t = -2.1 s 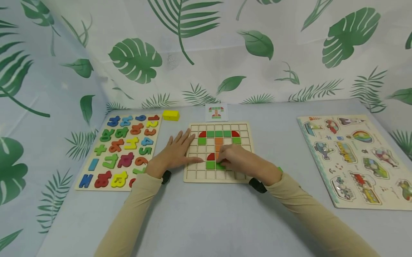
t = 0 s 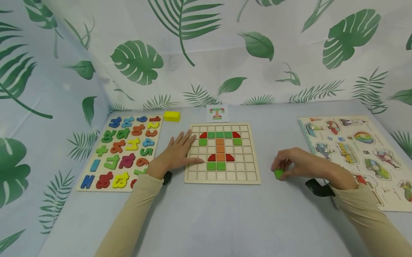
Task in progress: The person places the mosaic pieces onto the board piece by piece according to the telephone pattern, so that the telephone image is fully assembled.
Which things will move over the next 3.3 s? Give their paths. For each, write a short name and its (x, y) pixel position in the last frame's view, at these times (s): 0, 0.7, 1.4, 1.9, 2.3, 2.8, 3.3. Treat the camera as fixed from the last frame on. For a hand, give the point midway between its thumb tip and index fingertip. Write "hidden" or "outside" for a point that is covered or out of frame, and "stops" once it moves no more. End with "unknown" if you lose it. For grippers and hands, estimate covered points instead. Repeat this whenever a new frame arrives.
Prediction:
green square mosaic tile: (279, 173) (277, 173) (240, 164) (233, 163) (231, 165) stops
right hand: (283, 177) (282, 173) (246, 163) (239, 162) (237, 163) stops

